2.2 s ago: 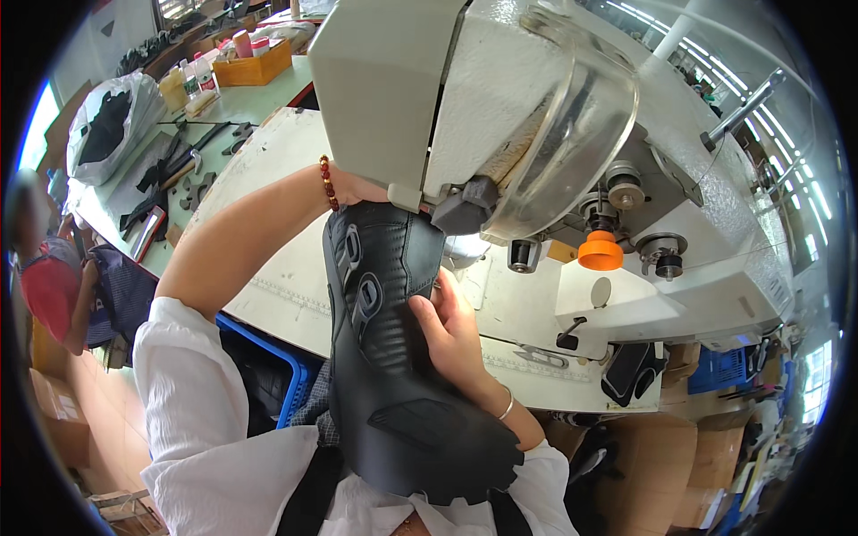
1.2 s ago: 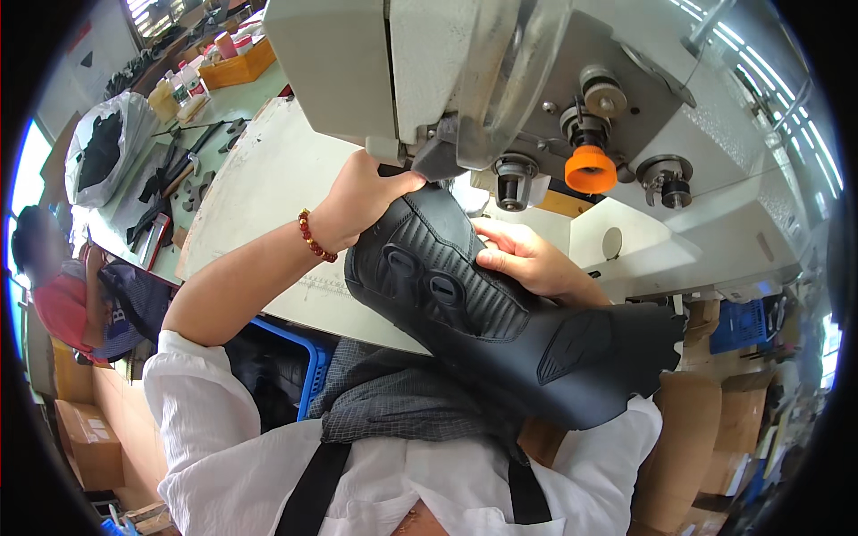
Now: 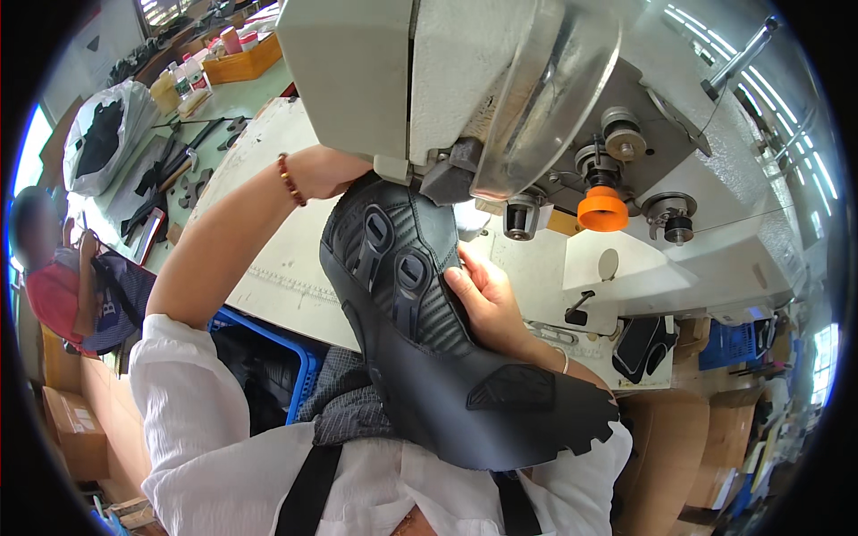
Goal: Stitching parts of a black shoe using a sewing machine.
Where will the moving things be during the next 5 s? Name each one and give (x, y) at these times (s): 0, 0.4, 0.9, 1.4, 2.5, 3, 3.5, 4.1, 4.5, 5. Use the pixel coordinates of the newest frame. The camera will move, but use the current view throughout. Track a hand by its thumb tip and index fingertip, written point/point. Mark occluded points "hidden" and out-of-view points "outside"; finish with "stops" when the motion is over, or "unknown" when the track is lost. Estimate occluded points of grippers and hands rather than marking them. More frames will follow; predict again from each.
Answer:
black shoe upper: (436, 335) (424, 330) (416, 332) (407, 323) (403, 323) (404, 317) (412, 321) (429, 316) (437, 310) (427, 312)
left hand: (397, 154)/(417, 154) (361, 141)/(359, 135) (420, 321)/(363, 211) (369, 285)/(345, 253) (361, 273)/(342, 233) (359, 259)/(347, 219) (366, 248)/(351, 212) (379, 256)/(364, 220) (398, 268)/(371, 235) (382, 251)/(372, 211)
right hand: (447, 271)/(433, 238) (437, 260)/(433, 236) (431, 272)/(424, 260) (430, 273)/(430, 251) (427, 262)/(427, 241) (428, 252)/(428, 243) (434, 258)/(437, 242) (461, 268)/(455, 268) (465, 258)/(466, 258) (451, 263)/(449, 258)

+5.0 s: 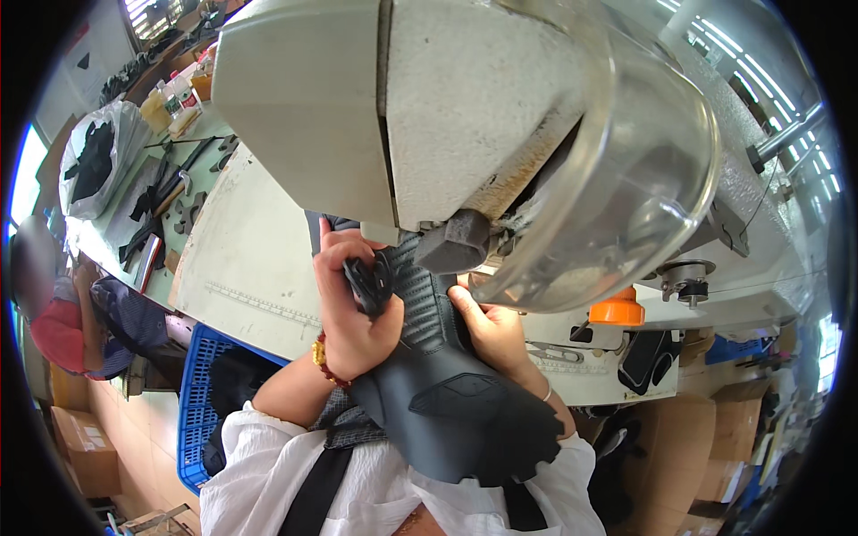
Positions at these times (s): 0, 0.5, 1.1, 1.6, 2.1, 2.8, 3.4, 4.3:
black shoe upper: (429, 351) (407, 355) (402, 356) (400, 359) (404, 359) (401, 353) (393, 342) (369, 316)
left hand: (379, 294)/(366, 258) (361, 261)/(352, 223) (354, 257)/(343, 226) (352, 259)/(347, 232) (352, 251)/(339, 218) (364, 221)/(337, 183) (368, 212)/(352, 190) (378, 178)/(383, 167)
right hand: (452, 296)/(450, 288) (437, 297)/(435, 285) (438, 306)/(439, 308) (437, 311)/(433, 295) (439, 307)/(440, 288) (437, 291)/(441, 289) (441, 290)/(449, 284) (440, 290)/(440, 289)

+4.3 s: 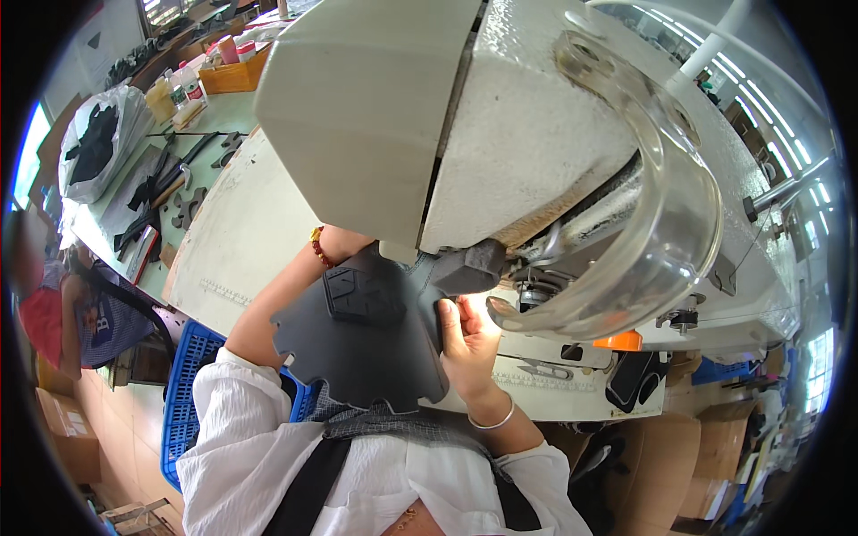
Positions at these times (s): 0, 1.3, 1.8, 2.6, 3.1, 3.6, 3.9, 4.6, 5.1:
black shoe upper: (369, 326) (375, 284) (374, 266) (362, 277) (372, 302) (355, 309) (374, 304) (373, 301) (357, 297)
left hand: (385, 190)/(392, 179) (464, 382)/(405, 280) (432, 319)/(417, 302) (431, 299)/(431, 335) (443, 311)/(456, 312) (415, 319)/(427, 308) (433, 320)/(446, 309) (426, 320)/(438, 314) (422, 316)/(433, 311)
right hand: (440, 304)/(439, 303) (391, 513)/(387, 508) (471, 359)/(464, 352) (767, 394)/(779, 391) (795, 318)/(790, 312) (814, 289)/(811, 283) (816, 306)/(816, 298) outside (493, 533)/(495, 527)

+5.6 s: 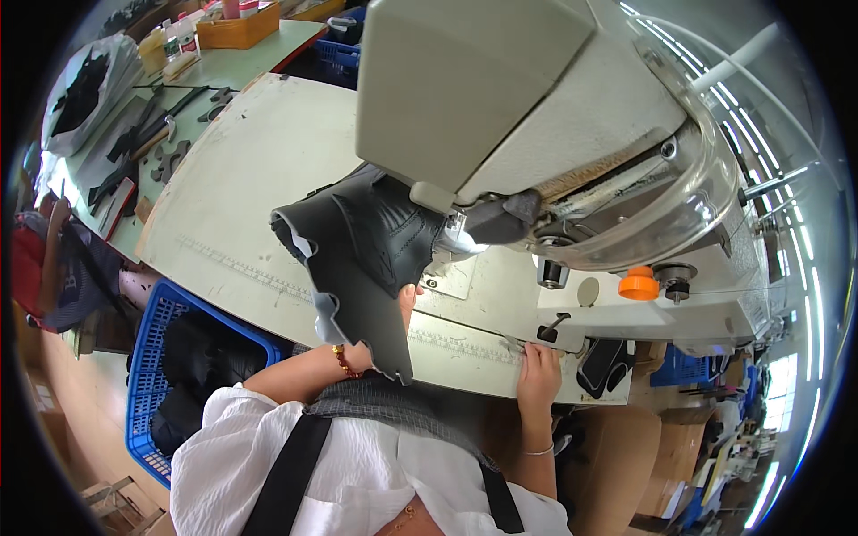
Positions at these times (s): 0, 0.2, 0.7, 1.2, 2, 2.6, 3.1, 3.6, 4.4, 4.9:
black shoe upper: (365, 257) (352, 256) (358, 255) (355, 250) (371, 239) (358, 259) (354, 266) stops
metal thread snips: (520, 344) (515, 345) (466, 276) (452, 239) (434, 258) (450, 276) (444, 256) (435, 267) (431, 262) (413, 269)
left hand: (417, 285)/(426, 292) (409, 286)/(421, 293) (413, 298)/(421, 303) (411, 298)/(415, 306) (408, 302)/(410, 296) (407, 306)/(410, 302) (410, 311)/(401, 292) (403, 307)/(387, 290) (392, 306)/(393, 302) (403, 316)/(380, 294)
right hand: (529, 357)/(531, 346) (528, 349)/(524, 344) (464, 285)/(482, 272) (452, 258)/(475, 244) (446, 241)/(448, 237) (440, 287)/(460, 273) (438, 267)/(459, 258) (434, 272)/(451, 270) (427, 270)/(450, 261) (417, 255)/(407, 238)

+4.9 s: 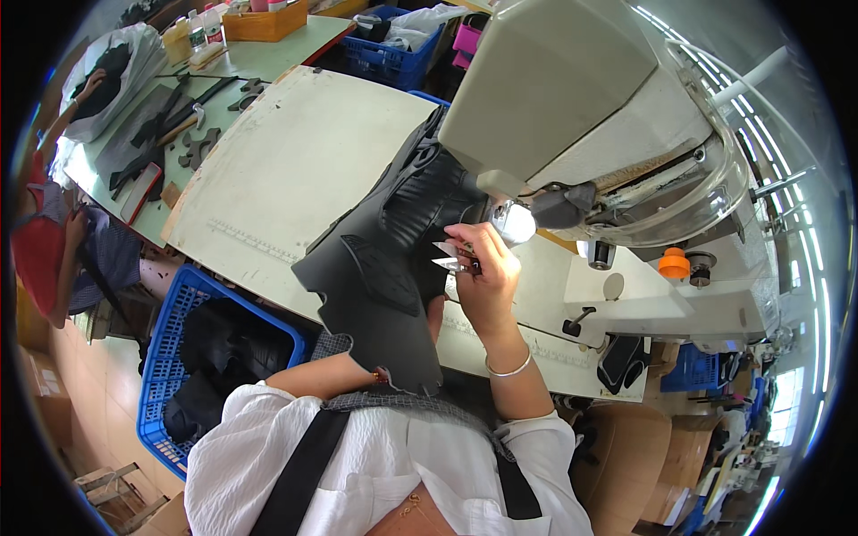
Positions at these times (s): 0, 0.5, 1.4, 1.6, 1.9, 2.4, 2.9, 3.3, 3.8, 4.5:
black shoe upper: (391, 255) (389, 258) (393, 245) (406, 236) (416, 240) (423, 261) (420, 271) (412, 274) stops
metal thread snips: (457, 259) (472, 262) (470, 273) (490, 287) (499, 284) hidden hidden hidden hidden hidden
left hand: (443, 305)/(419, 284) (443, 309)/(419, 281) (449, 296)/(447, 286) (450, 305)/(451, 270) (469, 307)/(474, 275) (482, 285)/(495, 272) (476, 294)/(486, 277) (471, 295)/(479, 280) (469, 297)/(475, 285) (466, 296)/(473, 286)
right hand: (461, 246)/(455, 229) (457, 244)/(460, 247) (458, 275)/(481, 258) (471, 277)/(488, 229) (490, 267)/(508, 229) (744, 381)/(744, 363) (783, 313)/(779, 310) (782, 314)/(776, 304) (783, 303)/(776, 297) (780, 308)/(774, 305)

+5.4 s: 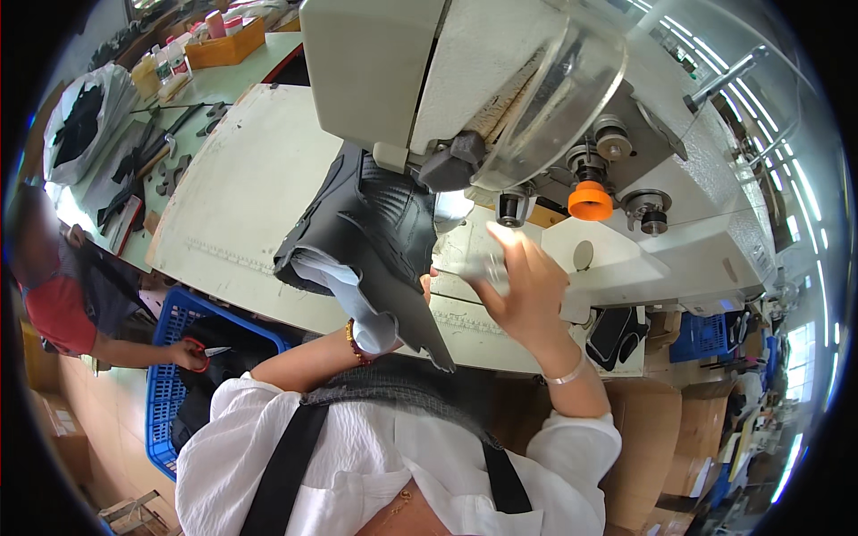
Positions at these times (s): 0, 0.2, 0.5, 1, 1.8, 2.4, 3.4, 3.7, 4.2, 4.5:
metal thread snips: (493, 272) (471, 212) (466, 210) (460, 208) (493, 240) (699, 231) (756, 194) (555, 359) (515, 308) (485, 273)
left hand: (428, 284)/(433, 282) (422, 284)/(419, 273) (420, 284)/(417, 273) (428, 289)/(430, 279) (438, 279)/(440, 266) (426, 282)/(429, 278) (432, 281)/(435, 274) (427, 282)/(431, 278) stops
right hand: (483, 263)/(494, 244) (473, 225)/(481, 210) (471, 221)/(476, 208) (464, 222)/(471, 210) (487, 251)/(498, 229) (721, 191)/(692, 135) (721, 130)/(725, 98) (581, 292)/(579, 275) (499, 289)/(499, 292) (475, 278)/(489, 266)

